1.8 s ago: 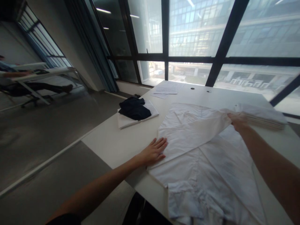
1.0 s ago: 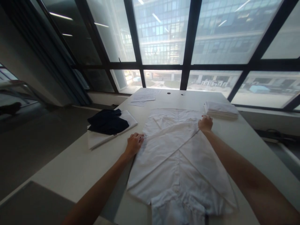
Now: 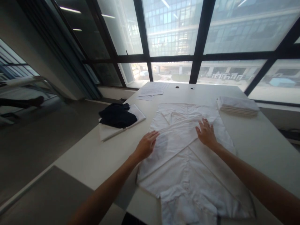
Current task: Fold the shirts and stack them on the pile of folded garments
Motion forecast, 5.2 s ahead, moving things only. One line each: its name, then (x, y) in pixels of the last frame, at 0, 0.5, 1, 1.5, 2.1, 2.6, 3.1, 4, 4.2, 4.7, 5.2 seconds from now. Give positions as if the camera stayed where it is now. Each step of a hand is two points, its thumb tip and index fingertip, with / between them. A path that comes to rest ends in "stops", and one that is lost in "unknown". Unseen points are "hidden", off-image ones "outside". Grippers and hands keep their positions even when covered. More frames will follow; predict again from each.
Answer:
white long-sleeved shirt: (187, 148) (187, 145) (186, 131) (187, 131) (186, 131) (187, 131) (185, 131) (184, 131) (183, 130) (186, 133) (185, 133)
left hand: (154, 139)/(159, 134) (157, 147)/(156, 137) (156, 129)/(158, 124) (152, 153)/(153, 153) (150, 140)/(152, 141) (157, 150)/(160, 140) (164, 132)/(163, 124) (173, 129)/(173, 123) (172, 129)/(171, 120) stops
right hand: (198, 127)/(198, 120) (214, 151)/(213, 140) (208, 130)/(208, 124) (209, 129)/(208, 124) (210, 130)/(208, 124) (210, 130)/(208, 124) (210, 130)/(208, 124) (193, 132)/(193, 125) (175, 126)/(173, 118) (192, 109)/(192, 105) (192, 109)/(192, 105)

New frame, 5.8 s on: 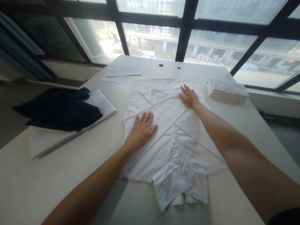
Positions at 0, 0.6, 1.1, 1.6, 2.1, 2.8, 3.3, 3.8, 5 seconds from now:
right hand: (181, 95)/(181, 87) (185, 114)/(183, 107) (193, 126)/(191, 117) stops

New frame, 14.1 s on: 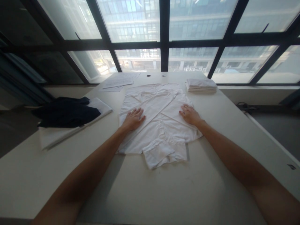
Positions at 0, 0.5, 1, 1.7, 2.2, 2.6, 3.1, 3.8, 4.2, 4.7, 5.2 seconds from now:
right hand: (180, 111)/(181, 107) (184, 110)/(186, 107) (180, 109)/(180, 103) (174, 116)/(172, 111) (174, 116)/(172, 110) (179, 113)/(180, 108) (179, 113)/(180, 108) (172, 119)/(170, 113) (172, 118)/(172, 112) (173, 129)/(169, 122) (186, 139)/(174, 133)

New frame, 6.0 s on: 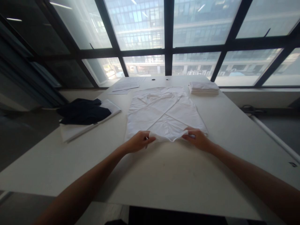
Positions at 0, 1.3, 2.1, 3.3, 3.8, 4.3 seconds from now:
left hand: (156, 139)/(151, 145) (164, 149)/(165, 133) (161, 145)/(162, 135) (162, 152)/(165, 134) (162, 152)/(165, 135) unknown

